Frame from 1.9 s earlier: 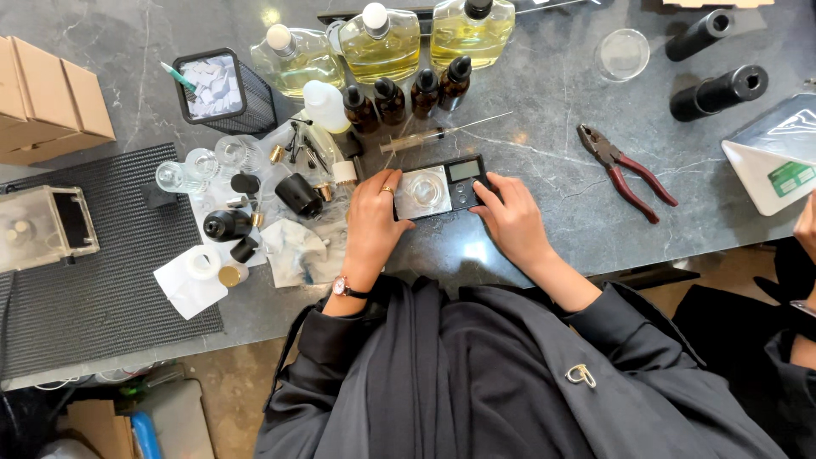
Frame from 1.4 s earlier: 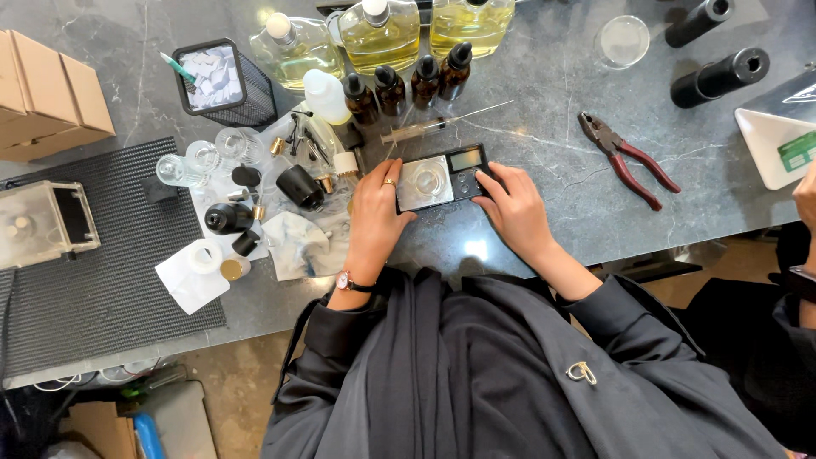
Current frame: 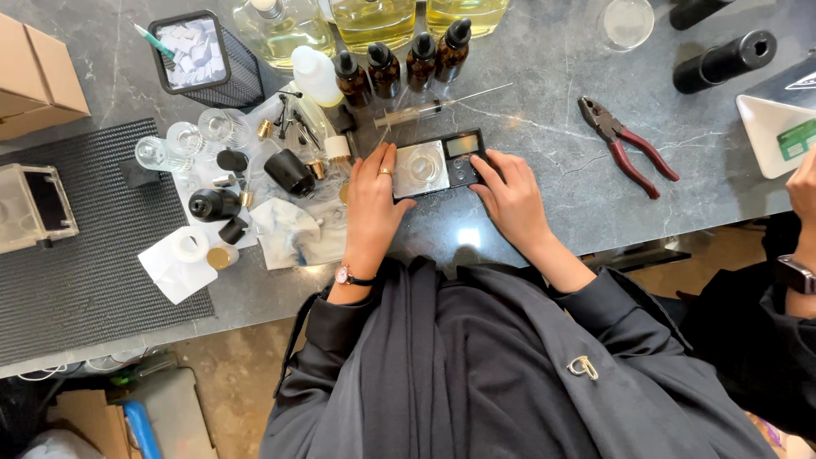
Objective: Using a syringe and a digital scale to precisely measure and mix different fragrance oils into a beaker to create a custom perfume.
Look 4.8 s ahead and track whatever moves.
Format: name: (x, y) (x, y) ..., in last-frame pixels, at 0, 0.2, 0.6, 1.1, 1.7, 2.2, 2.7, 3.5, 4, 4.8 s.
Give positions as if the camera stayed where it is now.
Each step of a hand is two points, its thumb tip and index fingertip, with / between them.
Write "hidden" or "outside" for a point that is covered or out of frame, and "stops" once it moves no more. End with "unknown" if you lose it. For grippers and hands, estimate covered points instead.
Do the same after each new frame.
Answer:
large glass bottle of yellow oil: (467, 13) (467, 13) (467, 13) (467, 13) (467, 13) (467, 3) (493, 2) (460, 245) (453, 243) (458, 236)
black screw cap: outside outside outside outside outside outside outside (478, 247) (475, 247) (537, 132)
left hand: (411, 207)/(391, 143) (413, 207)/(391, 144) (412, 207)/(393, 145) (409, 209)/(390, 148) (360, 166)/(336, 118) (339, 114)/(335, 87) (331, 153)/(331, 133) (475, 268)/(462, 223) (469, 260)/(454, 224) (458, 249)/(449, 213)
right hand: (471, 182)/(474, 157) (471, 180)/(474, 156) (471, 179)/(475, 155) (467, 181)/(469, 156) (516, 38)/outside (462, 16)/outside (477, 15)/outside (455, 260)/(464, 221) (462, 257)/(461, 237) (528, 152)/(542, 143)

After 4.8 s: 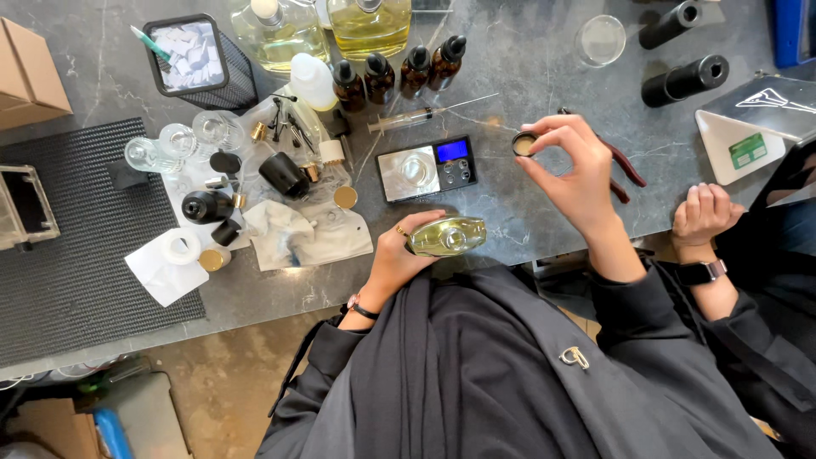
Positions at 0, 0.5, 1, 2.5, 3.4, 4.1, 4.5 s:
large glass bottle of yellow oil: (446, 237) (447, 237) (447, 235) (452, 245) (447, 260) (395, 269) (388, 267)
black screw cap: (524, 144) (502, 153) stops
clear syringe with long needle: (402, 120) (402, 120) (400, 119) (582, 263) (590, 296) (626, 294) (610, 287)
left hand: (449, 250)/(441, 216) (447, 247)/(437, 217) (449, 252)/(431, 206) (460, 258)/(447, 222) (447, 282)/(431, 244) (394, 293)/(376, 253) (387, 294)/(370, 251)
right hand: (515, 161)/(529, 154) (491, 147)/(488, 125) (406, 130)/(393, 118) (649, 289)/(617, 290) (689, 319)/(645, 329) (702, 350)/(695, 342) (680, 359)/(674, 331)

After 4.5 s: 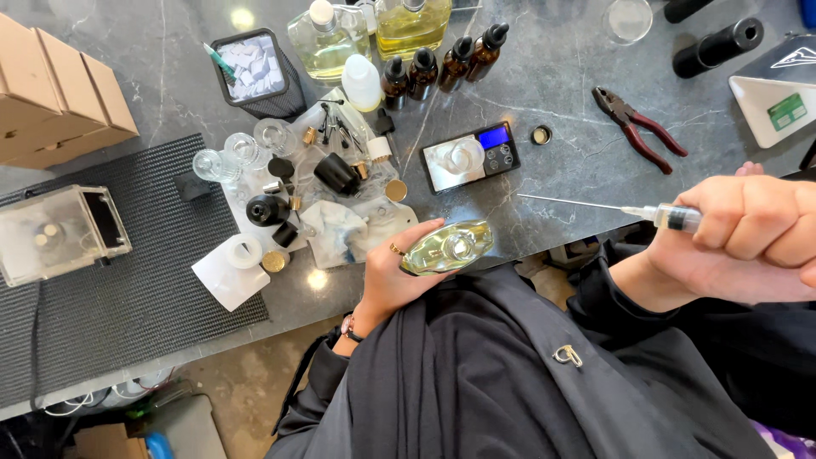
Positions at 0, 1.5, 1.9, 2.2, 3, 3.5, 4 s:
large glass bottle of yellow oil: (447, 247) (451, 235) (448, 234) (455, 238) (450, 236) (457, 224) (491, 213)
clear syringe with long needle: (704, 222) (571, 101) (564, 104) (569, 107) (559, 114) (632, 101) (623, 180)
left hand: (457, 268)/(439, 226) (468, 247)/(437, 216) (464, 246)/(435, 212) (467, 251)/(440, 216) (465, 252)/(442, 214) (468, 241)/(443, 201) (492, 228)/(479, 187)
right hand: (809, 265)/(783, 252) (654, 54)/(585, 113) (626, 58)/(571, 115) (630, 61)/(576, 118) (601, 76)/(571, 120) (707, 94)/(693, 92) (693, 171)/(669, 190)

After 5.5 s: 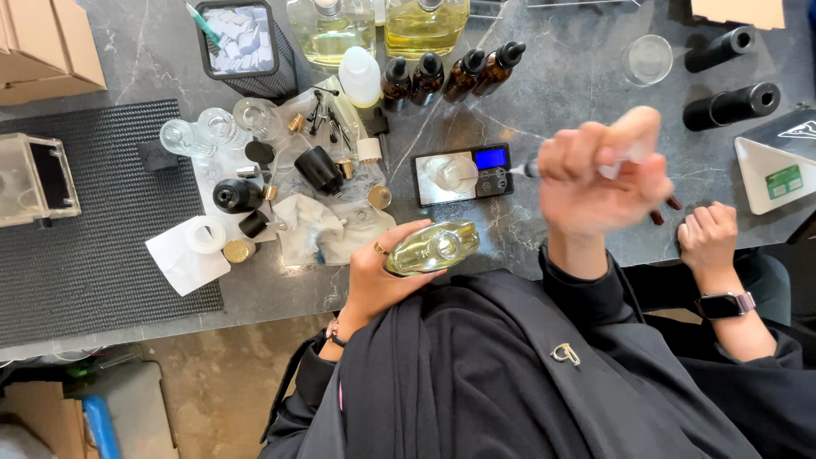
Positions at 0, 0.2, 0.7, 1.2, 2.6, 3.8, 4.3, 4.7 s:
large glass bottle of yellow oil: (432, 249) (440, 242) (463, 251) (434, 249) (455, 250) (435, 255) (438, 257) (445, 248)
clear syringe with long needle: (571, 167) (661, 232) (560, 248) (645, 213) (582, 250) (543, 181) (548, 180) (634, 256)
left hand: (441, 268)/(425, 228) (450, 263)/(430, 221) (467, 266)/(456, 224) (445, 271)/(427, 228) (458, 268)/(444, 223) (441, 272)/(426, 236) (446, 276)/(431, 237) (454, 270)/(438, 226)
right hand: (661, 147)/(611, 164) (776, 248)/(722, 264) (602, 257)/(564, 271) (788, 246)/(731, 247) (659, 262)/(621, 276) (618, 180)/(543, 204) (600, 169)/(555, 198) (782, 285)/(718, 278)

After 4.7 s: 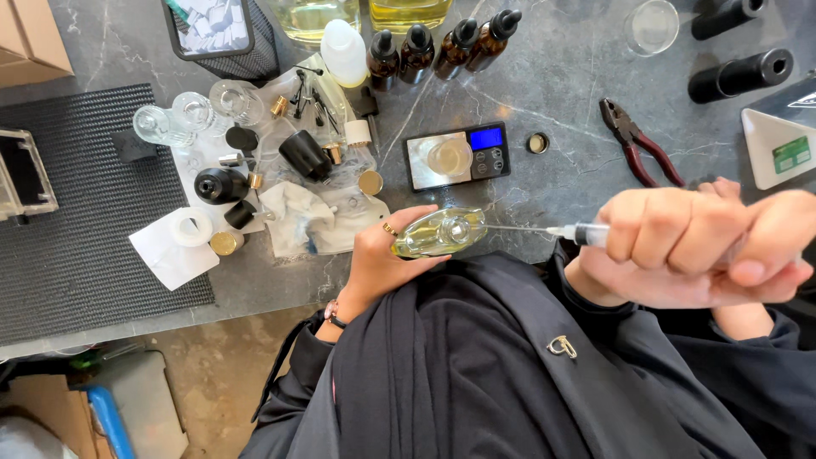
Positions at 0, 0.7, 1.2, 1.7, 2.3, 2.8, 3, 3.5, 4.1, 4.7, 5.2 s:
large glass bottle of yellow oil: (439, 233) (452, 237) (447, 243) (426, 263) (431, 261) (436, 252) (442, 233) (466, 232) (466, 230) (431, 251) (430, 244)
clear syringe with long needle: (637, 240) (539, 225) (628, 223) (514, 155) (521, 145) (593, 146) (678, 242) (612, 243) (631, 230) (557, 151) (549, 156)
left hand: (449, 255)/(431, 210) (461, 260)/(450, 220) (455, 269)/(442, 222) (430, 274)/(424, 234) (431, 273)/(431, 232) (438, 264)/(434, 223) (448, 252)/(436, 203) (468, 252)/(459, 202) (473, 256)/(457, 206) (436, 264)/(430, 225) (435, 263)/(427, 224)
right hand: (800, 269)/(728, 261) (606, 230)/(547, 254) outside/(698, 234) (610, 147)/(518, 181) (573, 123)/(521, 171) (645, 155)/(620, 154) (756, 175)/(748, 206) (688, 270)/(641, 282) (740, 260)/(696, 289) (631, 165)/(542, 193) (595, 157)/(545, 189)

